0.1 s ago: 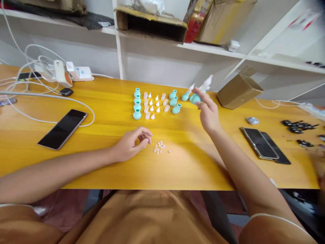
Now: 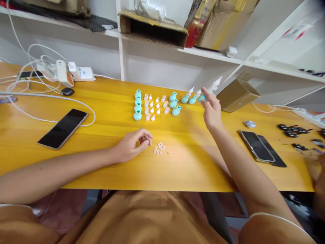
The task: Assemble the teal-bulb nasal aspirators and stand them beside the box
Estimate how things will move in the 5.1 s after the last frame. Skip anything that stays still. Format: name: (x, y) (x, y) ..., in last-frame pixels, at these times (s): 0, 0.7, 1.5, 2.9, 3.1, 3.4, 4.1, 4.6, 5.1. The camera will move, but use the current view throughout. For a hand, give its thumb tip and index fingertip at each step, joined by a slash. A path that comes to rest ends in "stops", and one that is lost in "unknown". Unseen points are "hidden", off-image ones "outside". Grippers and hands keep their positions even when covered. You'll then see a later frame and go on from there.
white nozzle tip: (153, 118) (153, 118) (153, 118) (153, 118) (153, 118) (153, 117) (161, 134) stops
left hand: (148, 142)/(151, 140) (149, 148)/(153, 147) (149, 149)/(154, 149) (148, 152)/(152, 155) (148, 152)/(153, 156) (148, 153)/(152, 157) (149, 147)/(154, 148) (153, 149)/(158, 147) (153, 148)/(152, 149)

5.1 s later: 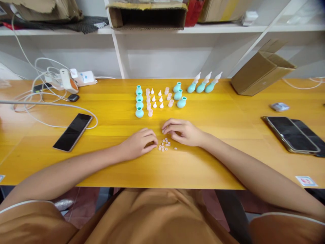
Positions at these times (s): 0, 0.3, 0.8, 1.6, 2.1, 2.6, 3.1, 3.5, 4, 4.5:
white nozzle tip: (164, 131) (161, 130) (159, 130) (154, 136) (153, 140) (152, 146) (151, 148) (168, 126) (172, 125) (172, 125)
left hand: (157, 145)/(157, 146) (154, 142)/(153, 142) (154, 137)/(151, 134) (155, 140)/(150, 137) (155, 147)/(148, 138) (153, 155)/(147, 144) (153, 155)/(147, 145) (154, 139)/(149, 135) (150, 137)/(151, 138) (148, 137)/(150, 140)
right hand: (171, 133)/(163, 136) (169, 130)/(162, 133) (172, 128)/(164, 130) (171, 134)/(160, 135) (171, 137)/(159, 140) (168, 143)/(157, 146) (167, 146)/(156, 148) (175, 129)/(167, 131) (173, 122)/(168, 124) (150, 121)/(146, 116)

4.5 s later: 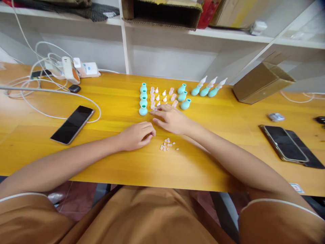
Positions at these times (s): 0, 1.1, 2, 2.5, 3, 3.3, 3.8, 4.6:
translucent pink connector tube: (153, 111) (154, 133) (155, 134) stops
left hand: (150, 135)/(153, 138) (157, 139)/(153, 134) (158, 140)/(154, 136) (159, 142)/(153, 134) (161, 145)/(154, 137) stops
right hand: (154, 119)/(149, 114) (179, 141)/(178, 144) (181, 146)/(178, 147) (181, 145)/(180, 146) (162, 137)/(162, 136) (159, 142)/(160, 140) (160, 142)/(160, 140) (161, 140)/(157, 137)

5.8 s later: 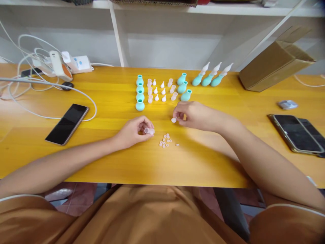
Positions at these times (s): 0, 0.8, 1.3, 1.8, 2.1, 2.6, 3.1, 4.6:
white nozzle tip: (174, 120) (160, 126) (159, 125) (159, 128) (159, 125) (159, 129) (159, 129) (156, 127)
left hand: (155, 136)/(150, 130) (157, 134)/(158, 130) (157, 133)/(157, 129) (157, 134)/(158, 129) (157, 131)/(156, 127) (156, 133)/(157, 130) (157, 133)/(157, 130) (154, 125)/(149, 126)
right hand: (180, 119)/(176, 121) (166, 126)/(164, 125) (166, 126)/(163, 125) (162, 129)/(163, 127) (163, 129)/(166, 129) (165, 129)/(167, 135) (166, 129)/(168, 136) (163, 128)/(166, 134)

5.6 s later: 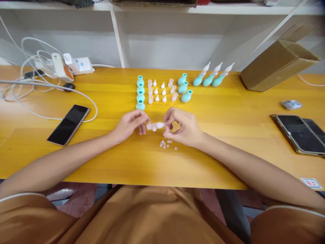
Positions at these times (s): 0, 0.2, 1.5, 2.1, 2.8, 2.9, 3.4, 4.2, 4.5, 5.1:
white nozzle tip: (160, 125) (169, 112) (164, 114) (161, 119) (161, 116) (161, 115) (159, 114) (162, 116) (162, 117) (162, 119)
translucent pink connector tube: (152, 127) (161, 112) (156, 114) (154, 117) (154, 117) (154, 116) (153, 116) (157, 116) (158, 118) (157, 120)
teal bulb: (141, 106) (141, 106) (141, 116) (143, 118) (143, 118) (144, 118) (143, 118) (146, 118) (146, 120) (146, 121)
small pink ring: (154, 129) (164, 115) (159, 116) (156, 121) hidden hidden hidden hidden (157, 109) (157, 109)
left hand: (150, 119)/(146, 122) (139, 111)/(136, 105) (140, 121)/(144, 114) (142, 122)/(147, 115) (143, 122)/(147, 117) (143, 122)/(147, 117) (143, 122)/(148, 117) (149, 123)/(147, 116) (150, 125)/(150, 116) (150, 127)/(150, 118)
right hand: (166, 127)/(170, 128) (171, 116)/(178, 114) (165, 118)/(171, 116) (161, 122)/(165, 118) (166, 113)/(163, 119) (166, 113)/(163, 118) (165, 118)/(158, 121) (162, 128)/(153, 120) (162, 130)/(153, 124) (163, 129)/(154, 127)

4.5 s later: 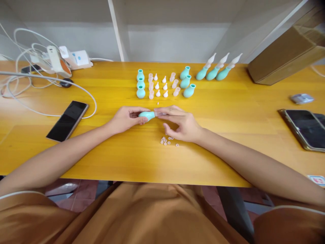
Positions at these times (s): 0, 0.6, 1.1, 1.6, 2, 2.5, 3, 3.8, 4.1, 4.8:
white nozzle tip: (163, 113) (163, 115) (165, 113) (165, 116) (165, 115) (167, 116) (167, 119) (167, 121) (166, 119) (160, 120)
translucent pink connector tube: (158, 114) (157, 116) (158, 114) (159, 117) (159, 117) (161, 118) (162, 119) (161, 120) (160, 119) (154, 121)
teal bulb: (146, 116) (146, 118) (145, 117) (146, 120) (145, 121) (148, 122) (150, 123) (149, 123) (148, 122) (144, 123)
left hand: (150, 121)/(151, 112) (150, 124)/(150, 114) (148, 122)/(149, 115) (148, 123)/(150, 118) (150, 125)/(150, 117) (151, 127)/(154, 118) (156, 129)/(156, 120) (153, 127)/(158, 118) (152, 125)/(156, 118) (147, 123)/(148, 121)
right hand: (163, 127)/(153, 120) (163, 126)/(154, 123) (182, 107)/(178, 120) (170, 120)/(164, 127) (165, 124)/(155, 125) (164, 126)/(158, 128) (162, 123)/(166, 127) (161, 129)/(167, 131) (163, 128)/(167, 130) (161, 108)/(158, 107)

